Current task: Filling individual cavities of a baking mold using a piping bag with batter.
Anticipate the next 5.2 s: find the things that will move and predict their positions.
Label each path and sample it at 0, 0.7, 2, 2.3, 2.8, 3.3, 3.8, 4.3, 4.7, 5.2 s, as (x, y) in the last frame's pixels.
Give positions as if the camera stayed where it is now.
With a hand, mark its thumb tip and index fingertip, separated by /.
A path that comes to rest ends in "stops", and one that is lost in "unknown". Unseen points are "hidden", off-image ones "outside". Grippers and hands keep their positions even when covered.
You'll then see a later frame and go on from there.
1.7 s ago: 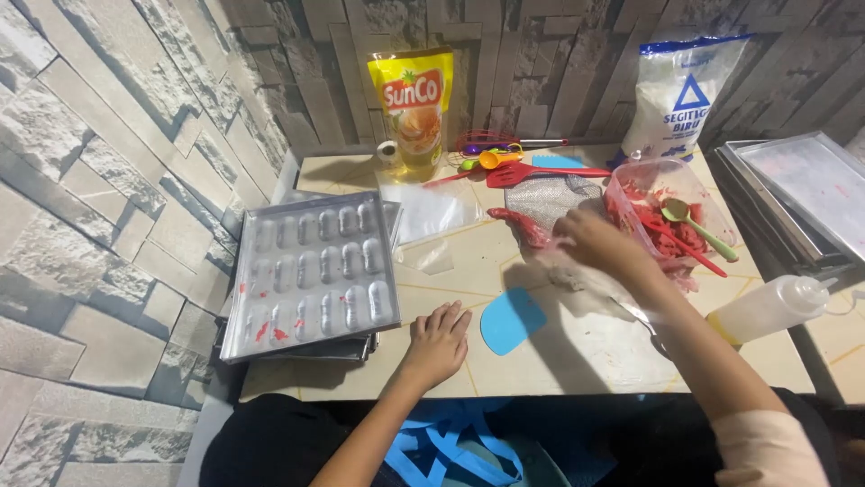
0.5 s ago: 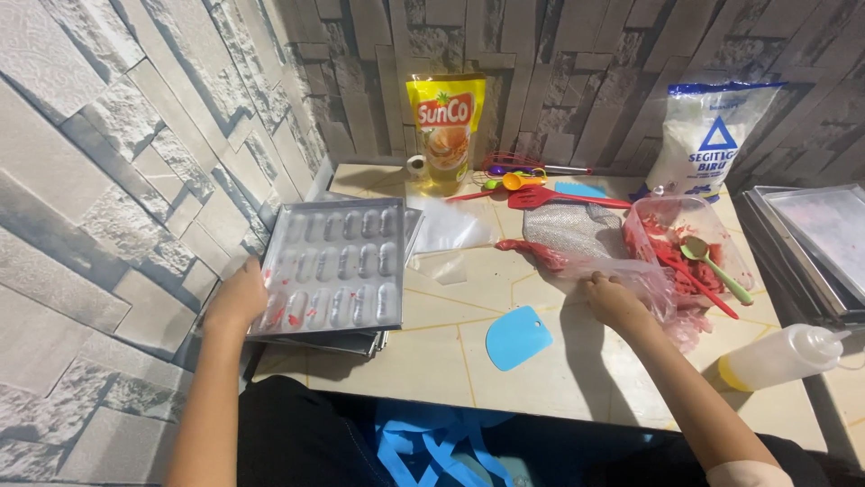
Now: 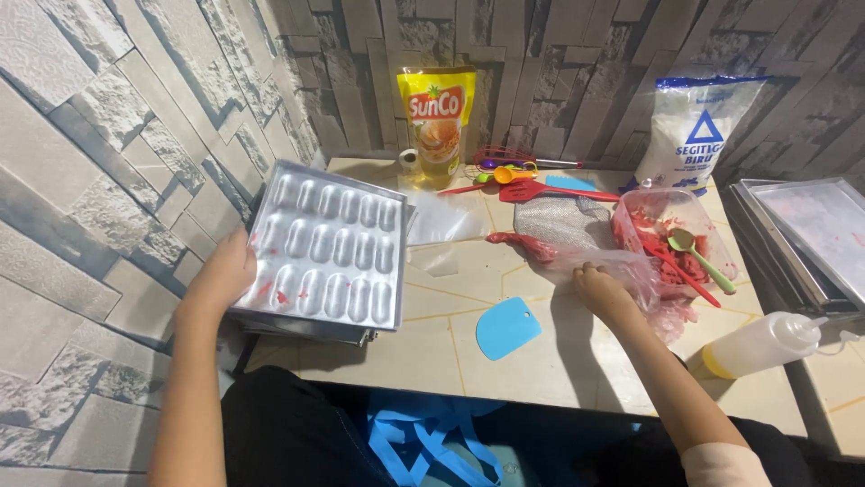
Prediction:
metal baking mold tray with oblong cavities: (327, 248) (509, 308) (486, 297) (485, 305) stops
crumpled white tissue: hidden hidden hidden (476, 251) (435, 237) (440, 257) (442, 268) (435, 249) (433, 268) (440, 294)
left hand: (250, 248)/(248, 250) (430, 310)/(433, 301) (425, 277)/(424, 275) (422, 288)/(417, 290) (423, 285)/(420, 285) stops
right hand: (595, 283)/(594, 283) (588, 288)/(588, 288) (577, 279)/(581, 268) (474, 260)/(473, 249) (451, 257)/(440, 245) (449, 265)/(446, 259) (446, 272)/(442, 266) (438, 257)/(436, 247) (434, 271)/(434, 263) (446, 301)/(441, 292)

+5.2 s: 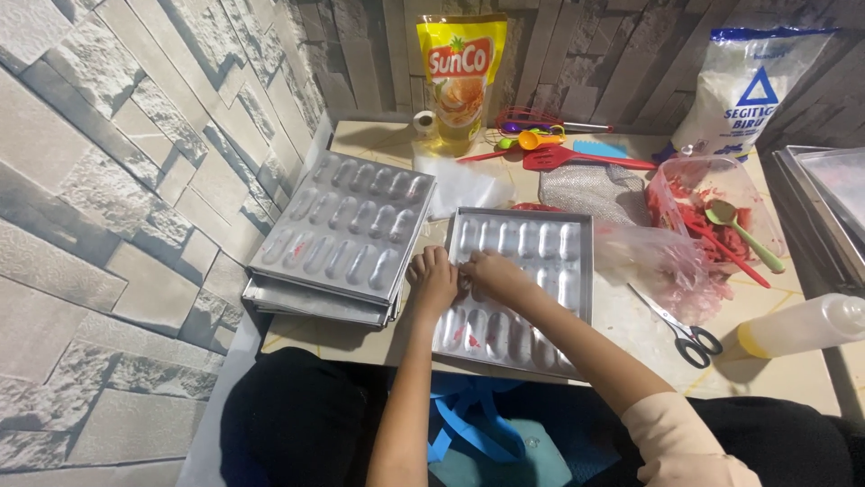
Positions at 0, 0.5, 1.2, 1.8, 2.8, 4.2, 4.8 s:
crumpled white tissue: (464, 275) (462, 298) (480, 308) (504, 258) (487, 249) (531, 284) (514, 223)
right hand: (471, 283)/(464, 273) (461, 303)/(464, 294) (500, 321)/(496, 321) (502, 262)/(494, 252) (498, 263)/(495, 256) (531, 292)/(530, 283) (515, 231)/(513, 218)

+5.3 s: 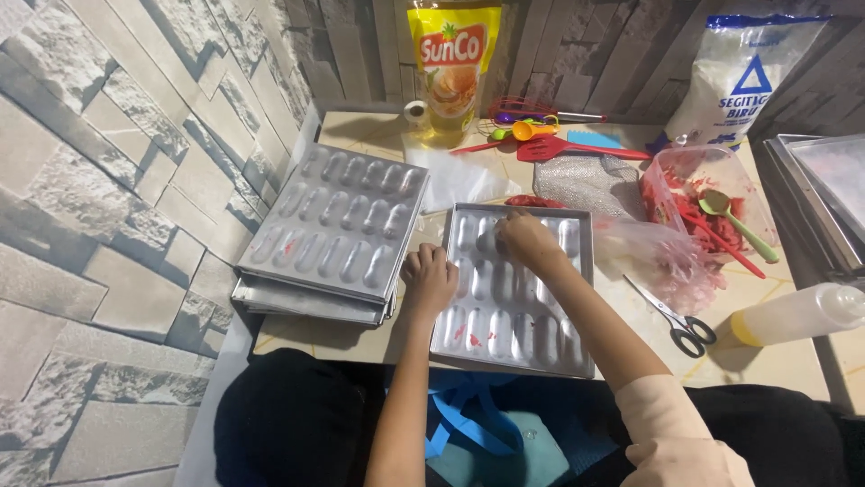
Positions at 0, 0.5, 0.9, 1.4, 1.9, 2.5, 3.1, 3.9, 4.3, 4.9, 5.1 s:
crumpled white tissue: (501, 230) (497, 278) (492, 307) (537, 287) (545, 237) (526, 233) (525, 250) (522, 311) (547, 316) (551, 231) (541, 233)
right hand: (502, 236)/(505, 234) (510, 285)/(504, 279) (502, 313)/(500, 307) (537, 292)/(521, 269) (544, 240)/(547, 221) (527, 231)/(523, 225) (538, 258)/(530, 251) (543, 327)/(536, 313) (554, 326)/(542, 317) (552, 235)/(554, 228) (547, 246)/(542, 238)

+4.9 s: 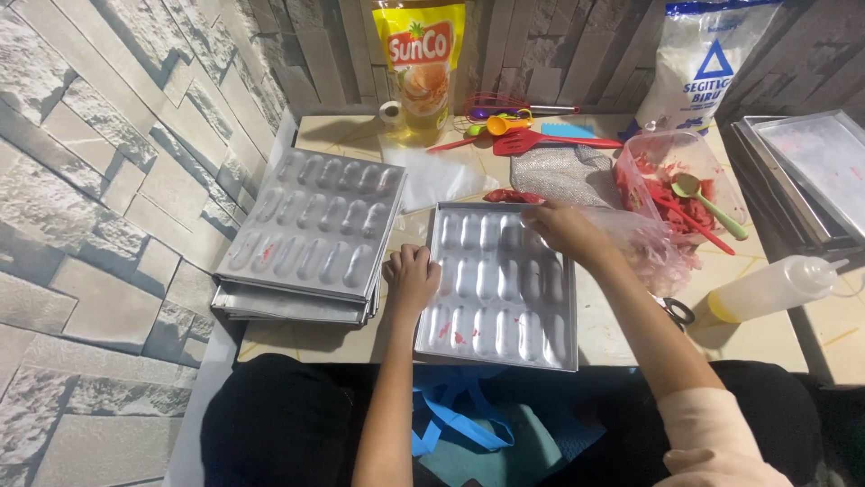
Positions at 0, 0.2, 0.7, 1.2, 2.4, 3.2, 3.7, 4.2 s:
crumpled white tissue: (528, 222) (520, 225) (519, 274) (520, 316) (520, 228) (523, 315) (554, 279) (554, 261)
right hand: (530, 226)/(531, 219) (527, 237)/(522, 230) (541, 289)/(519, 275) (544, 327)/(523, 321) (525, 241)/(523, 229) (554, 321)/(539, 315) (565, 278)/(545, 251) (560, 264)/(542, 244)

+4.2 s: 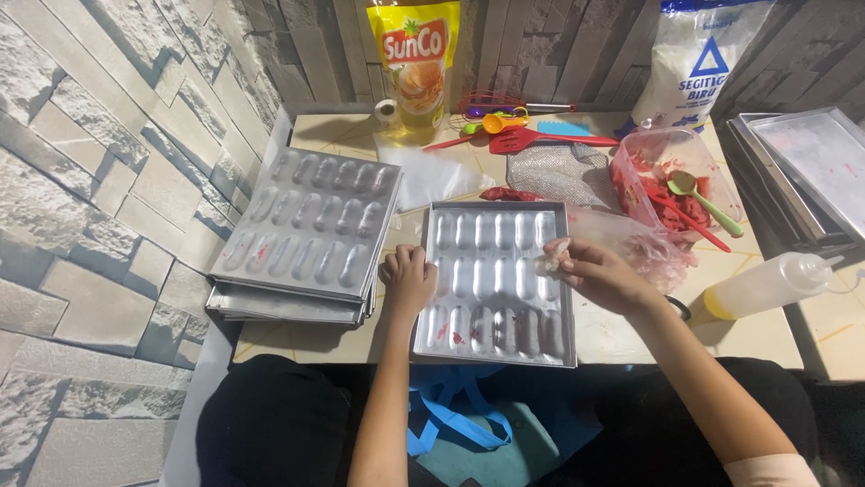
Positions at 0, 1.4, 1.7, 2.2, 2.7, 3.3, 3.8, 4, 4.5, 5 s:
metal baking mold tray with oblong cavities: (496, 280) (496, 280) (496, 280) (496, 280) (496, 280) (496, 280) (496, 280) (496, 280) (485, 264) (480, 257)
crumpled white tissue: (551, 261) (535, 229) (525, 261) (524, 306) (533, 258) (542, 232) (545, 279) (546, 301) (544, 293) (523, 247)
left hand: (429, 267)/(422, 269) (428, 267)/(421, 269) (426, 268)/(418, 270) (428, 267)/(420, 270) (429, 268)/(420, 271) (427, 267)/(420, 269) (429, 267)/(422, 270) (430, 268)/(422, 271) (414, 254)/(412, 260) (415, 251)/(414, 257)
right hand: (558, 264)/(540, 244) (544, 238)/(542, 229) (545, 270)/(535, 264) (543, 318)/(532, 311) (538, 259)/(526, 240) (542, 239)/(533, 230) (557, 307)/(537, 287) (567, 327)/(536, 303) (548, 289)/(541, 261) (532, 255)/(523, 230)

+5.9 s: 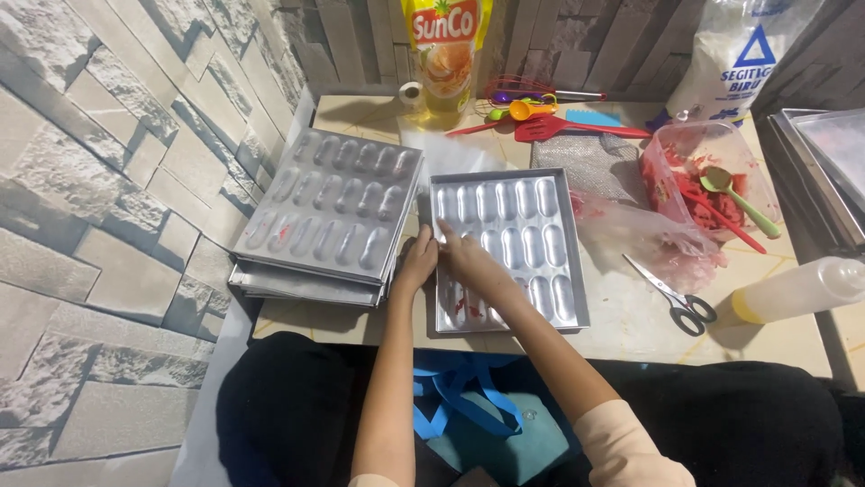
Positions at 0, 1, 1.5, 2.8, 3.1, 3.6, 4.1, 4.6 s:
crumpled white tissue: hidden hidden (497, 301) (448, 316) (450, 317) (481, 316) (502, 306) (541, 288)
right hand: (447, 263)/(439, 226) (467, 320)/(455, 287) (500, 309)/(483, 274) (465, 328)/(456, 324) (464, 329)/(458, 326) (485, 332)/(483, 330) (513, 325)/(517, 325) (544, 282)/(528, 274)

